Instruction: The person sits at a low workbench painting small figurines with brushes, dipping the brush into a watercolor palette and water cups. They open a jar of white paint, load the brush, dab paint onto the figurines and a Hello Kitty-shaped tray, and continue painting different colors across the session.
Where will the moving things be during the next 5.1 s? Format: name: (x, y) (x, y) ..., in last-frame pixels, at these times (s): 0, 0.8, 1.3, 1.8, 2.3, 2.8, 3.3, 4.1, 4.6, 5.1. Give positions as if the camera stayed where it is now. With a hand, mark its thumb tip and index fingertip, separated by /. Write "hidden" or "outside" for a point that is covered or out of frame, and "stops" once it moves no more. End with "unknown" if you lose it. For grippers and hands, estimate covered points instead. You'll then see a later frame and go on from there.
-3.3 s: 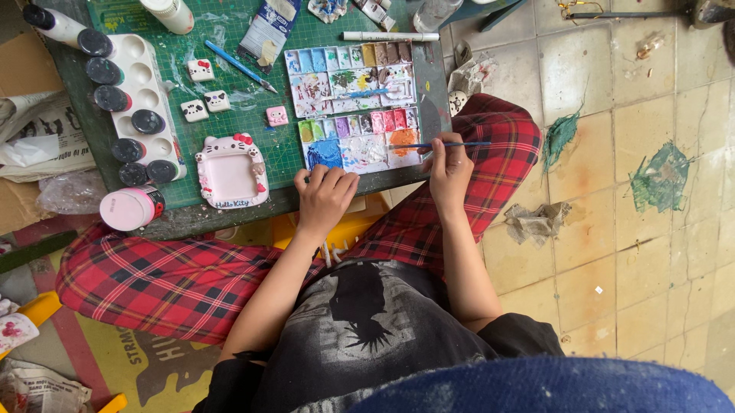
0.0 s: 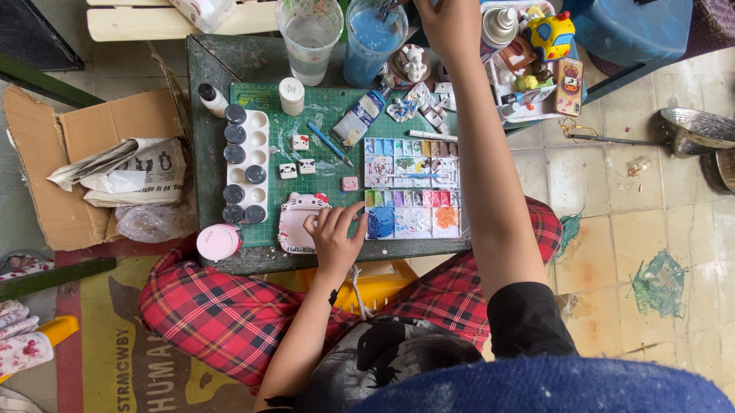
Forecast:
red-handled paintbrush: hidden (447, 0) (452, 9) (461, 92) (481, 206) (467, 227) (461, 218) (467, 220) (457, 222) (451, 224)
left hand: (366, 214)/(360, 205) (366, 214)/(361, 204) (365, 213)/(359, 205) (364, 215)/(358, 206) (376, 235)/(372, 227) (391, 252)/(391, 247) stops

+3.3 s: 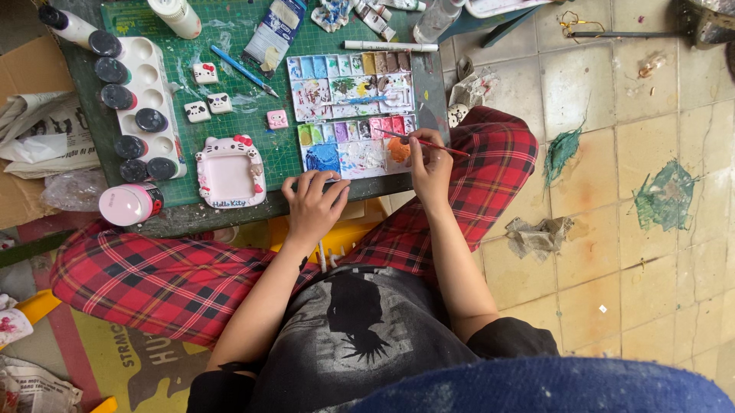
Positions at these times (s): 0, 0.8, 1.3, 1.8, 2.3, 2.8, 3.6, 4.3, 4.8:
right hand: (413, 139)/(412, 138) (425, 141)/(423, 139) (416, 147)/(417, 145) (407, 149)/(407, 148) (410, 148)/(411, 147) (415, 154)/(416, 152) (429, 149)/(430, 146) (419, 148)/(420, 146) (421, 144)/(422, 141)

